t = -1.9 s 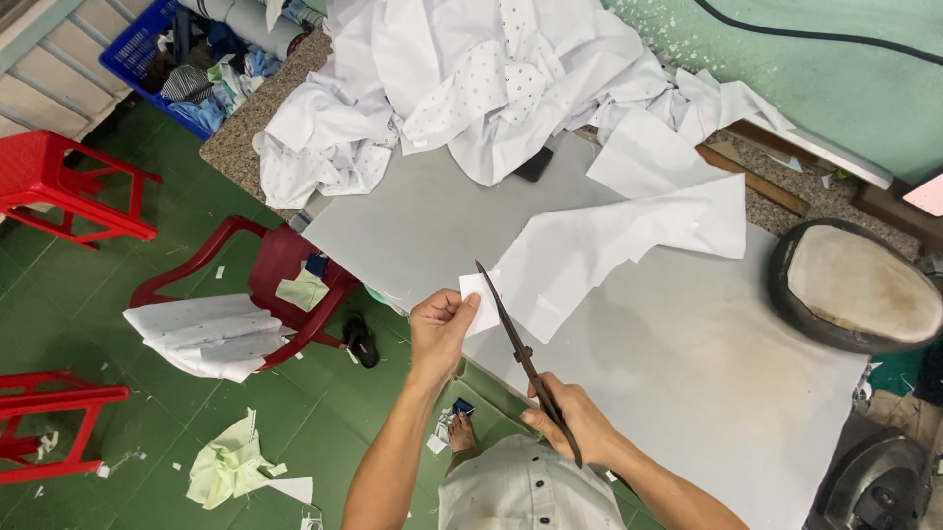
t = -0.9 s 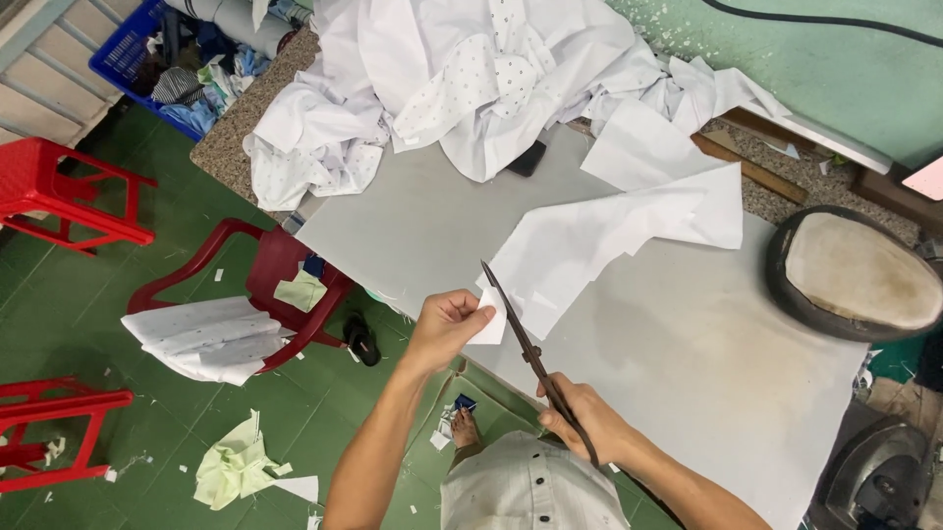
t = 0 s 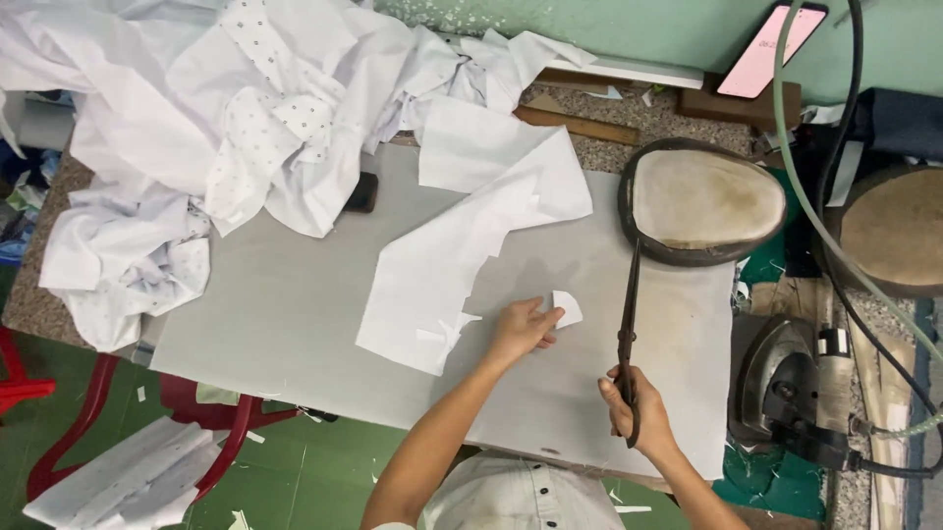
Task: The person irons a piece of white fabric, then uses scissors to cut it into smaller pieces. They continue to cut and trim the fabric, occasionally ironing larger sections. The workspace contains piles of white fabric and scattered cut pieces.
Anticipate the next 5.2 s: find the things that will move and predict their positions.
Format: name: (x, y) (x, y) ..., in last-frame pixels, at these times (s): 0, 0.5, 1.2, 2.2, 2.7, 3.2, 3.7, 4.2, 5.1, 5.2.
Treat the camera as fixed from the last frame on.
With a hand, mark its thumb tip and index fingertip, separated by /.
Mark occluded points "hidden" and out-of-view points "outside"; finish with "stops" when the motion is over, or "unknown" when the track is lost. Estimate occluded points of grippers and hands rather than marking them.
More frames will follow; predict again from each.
large dark tailor scissors: (626, 337) (457, 378) (382, 469) (370, 452) (389, 425) (445, 469) (443, 371) (449, 351) (443, 393) (444, 392)
left hand: (561, 310)/(540, 298) (398, 317)/(406, 288) (382, 324)/(393, 293) (381, 321)/(392, 293) (384, 322)/(394, 295) (385, 323)/(395, 296) (353, 312)/(358, 279) (287, 414)/(253, 418) (394, 389)/(365, 369) (395, 389)/(366, 369)
right hand: (602, 381)/(607, 380) (445, 421)/(462, 432) (340, 507)/(348, 525) (331, 486)/(329, 497) (348, 442)/(355, 451) (413, 471)/(400, 470) (419, 418)/(438, 417) (458, 389)/(481, 389) (450, 427)/(472, 430) (449, 428)/(472, 428)

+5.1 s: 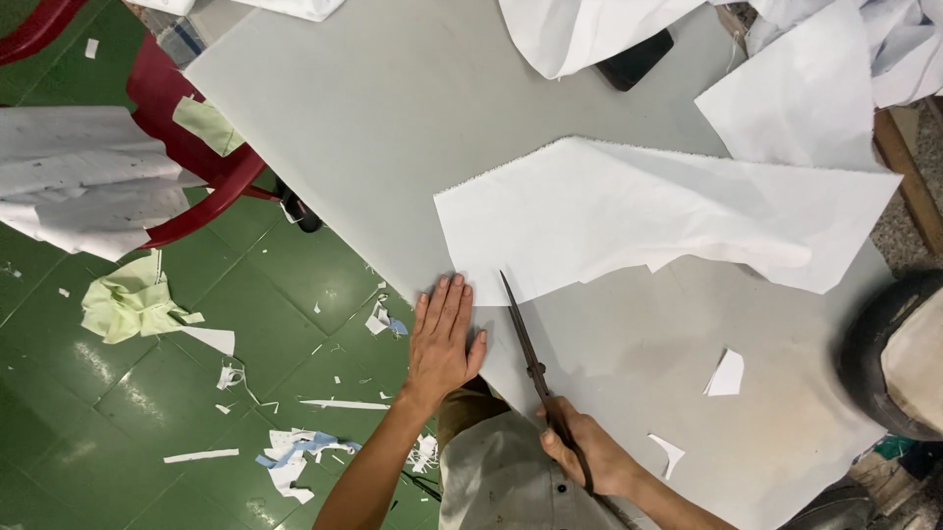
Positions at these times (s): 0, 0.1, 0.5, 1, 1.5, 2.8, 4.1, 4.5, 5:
large dark tailor scissors: (535, 370) (535, 368) (539, 369) (531, 347) (560, 359) (551, 334) (505, 322) (504, 318) (498, 287)
left hand: (484, 329)/(469, 287) (484, 329)/(469, 288) (483, 329)/(470, 288) (490, 325)/(473, 287) (464, 263)/(461, 271) (489, 285)/(472, 229) (487, 269)/(457, 211) stops
right hand: (542, 429)/(536, 422) (540, 427)/(537, 419) (544, 424)/(546, 431) (534, 402)/(540, 409) (572, 424)/(566, 418) (554, 393)/(560, 379) (499, 373)/(499, 373) (499, 367)/(504, 383) (491, 338)/(498, 350)

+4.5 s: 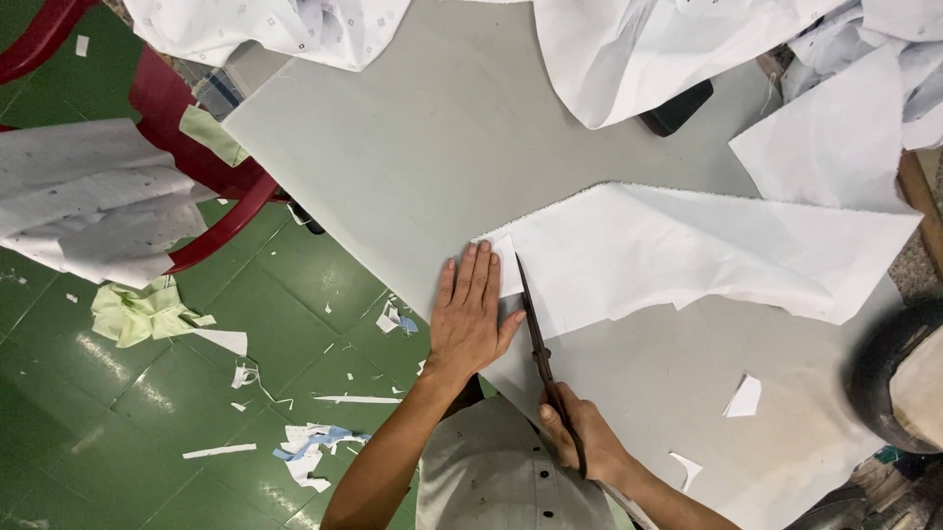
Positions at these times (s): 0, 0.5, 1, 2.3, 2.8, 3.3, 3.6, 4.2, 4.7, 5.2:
large dark tailor scissors: (541, 355) (536, 325) (604, 359) outside outside (783, 496) (782, 486) (838, 514) (659, 426) (667, 463)
small white fabric piece: hidden (505, 262) (490, 246) (763, 358) (740, 364) (648, 476) (684, 446) (711, 448) (810, 325) (743, 332)
left hand: (526, 309)/(497, 253) (524, 311)/(498, 254) (492, 255)/(462, 220) (799, 379)/(782, 337) (775, 384)/(764, 335) outside/(747, 472) (698, 459)/(767, 406) (731, 475)/(709, 461) (835, 361)/(844, 315) (758, 362)/(757, 345)
right hand: (540, 407)/(541, 415) (535, 382)/(534, 384) (600, 433)/(588, 412) outside outside (660, 482)/(706, 475) (666, 467)/(705, 467) (719, 489)/(760, 491) (591, 497)/(602, 437) outside/(591, 461)

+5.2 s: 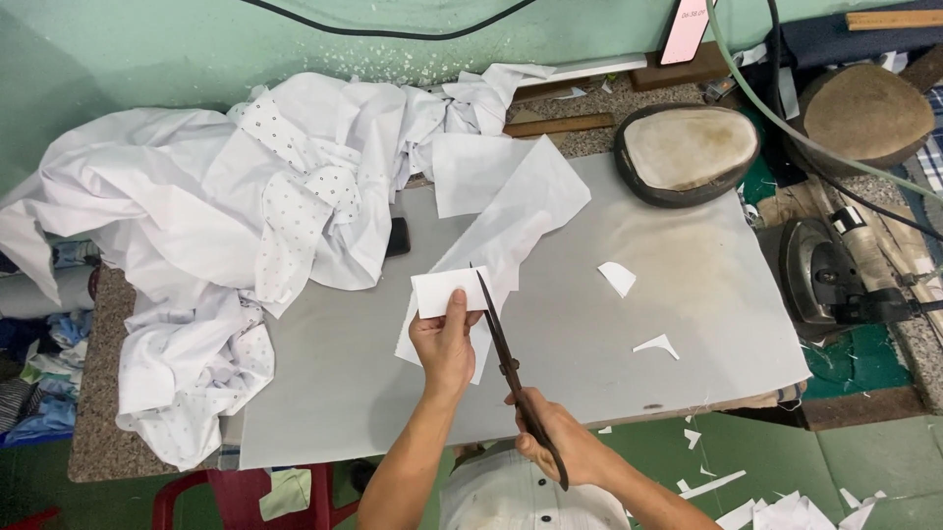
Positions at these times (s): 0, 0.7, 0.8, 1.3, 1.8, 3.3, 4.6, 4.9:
large dark tailor scissors: (508, 367) (513, 364) (515, 362) (605, 288) (562, 337) (544, 358) (524, 355) (527, 354)
small white fabric piece: (449, 290) (453, 289) (453, 288) (538, 358) (499, 277) (513, 309) (490, 295) (491, 291)
left hand: (459, 293)/(463, 286) (464, 292)/(472, 292) (465, 292)/(469, 285) (531, 374)/(535, 366) (484, 284)/(483, 305) (508, 302)/(498, 319) (478, 286)/(475, 307) (480, 284)/(471, 308)
right hand: (519, 437)/(505, 410) (519, 425)/(516, 414) (514, 419)/(522, 415) (551, 352)/(576, 328) (548, 407)/(544, 368) (545, 424)/(539, 409) (532, 417)/(517, 403) (535, 416)/(524, 407)

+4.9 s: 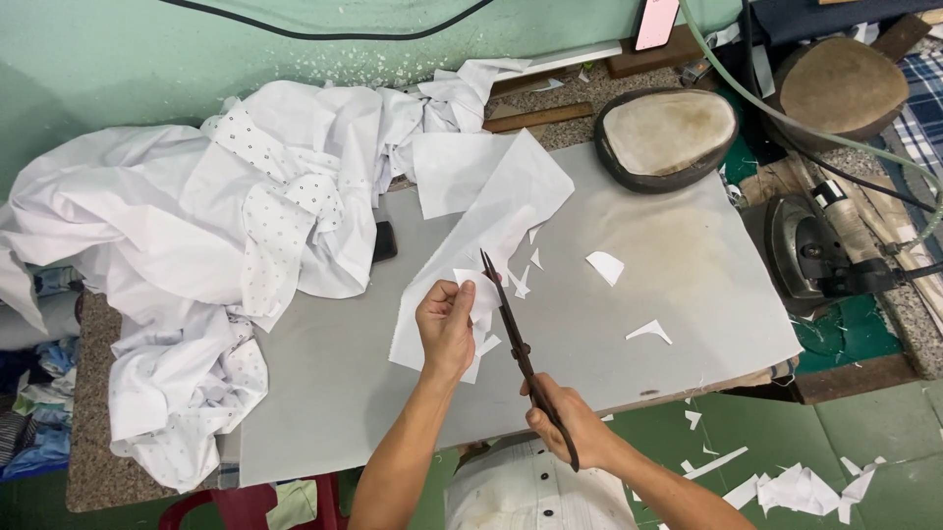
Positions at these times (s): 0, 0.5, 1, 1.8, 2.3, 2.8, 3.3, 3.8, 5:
large dark tailor scissors: (520, 352) (533, 353) (535, 355) (684, 345) (688, 307) (676, 222) (644, 270) (639, 277) (665, 282)
small white fabric piece: (606, 266) (606, 266) (606, 266) (606, 266) (608, 274) (638, 269) (588, 234) (596, 238) (581, 309)
small white fabric piece: (480, 291) (484, 292) (488, 291) (586, 300) (592, 295) (599, 289) (607, 281) (607, 281) (584, 316)
left hand: (469, 285)/(462, 309) (477, 286)/(470, 304) (484, 284)/(473, 304) (586, 295)/(579, 295) (600, 276)/(594, 273) (646, 266)/(644, 266) (581, 227)/(584, 235) (591, 231)/(584, 246) (581, 307)/(572, 308)
right hand: (532, 413)/(522, 405) (538, 407)/(547, 403) (539, 408)/(549, 405) (675, 393)/(680, 392) (678, 358)/(687, 348) (645, 280)/(654, 264) (653, 329)/(630, 309) (662, 329)/(631, 328) (654, 325)/(669, 326)

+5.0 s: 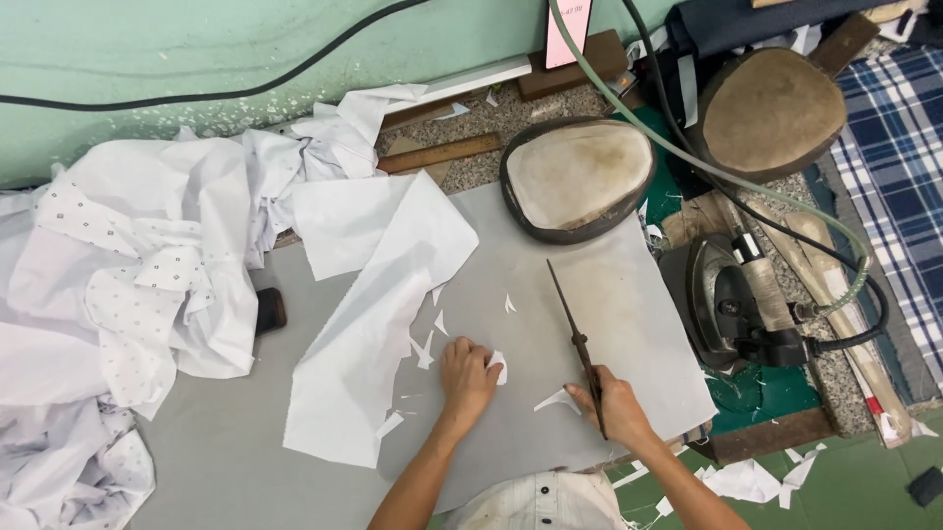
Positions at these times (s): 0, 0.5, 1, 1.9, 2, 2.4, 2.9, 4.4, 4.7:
large dark tailor scissors: (579, 340) (574, 345) (571, 316) (543, 287) stops
long white fabric strip: (383, 284) (383, 284) (394, 266) (159, 495) (138, 515) (295, 479) outside hidden hidden
small white fabric piece: (498, 364) (462, 141) (460, 124) stops
small white fabric piece: (500, 372) (465, 145) (461, 127) stops
left hand: (495, 364)/(486, 366) (463, 140)/(460, 150) (415, 245)/(392, 222) outside outside outside outside outside outside
right hand: (567, 388)/(586, 383) (565, 390)/(585, 381) (559, 365)/(585, 337) (381, 361)/(397, 326) (333, 428)/(345, 382) (549, 408)/(549, 390) (589, 501)/(628, 472) (475, 455)/(487, 435) outside/(487, 517)

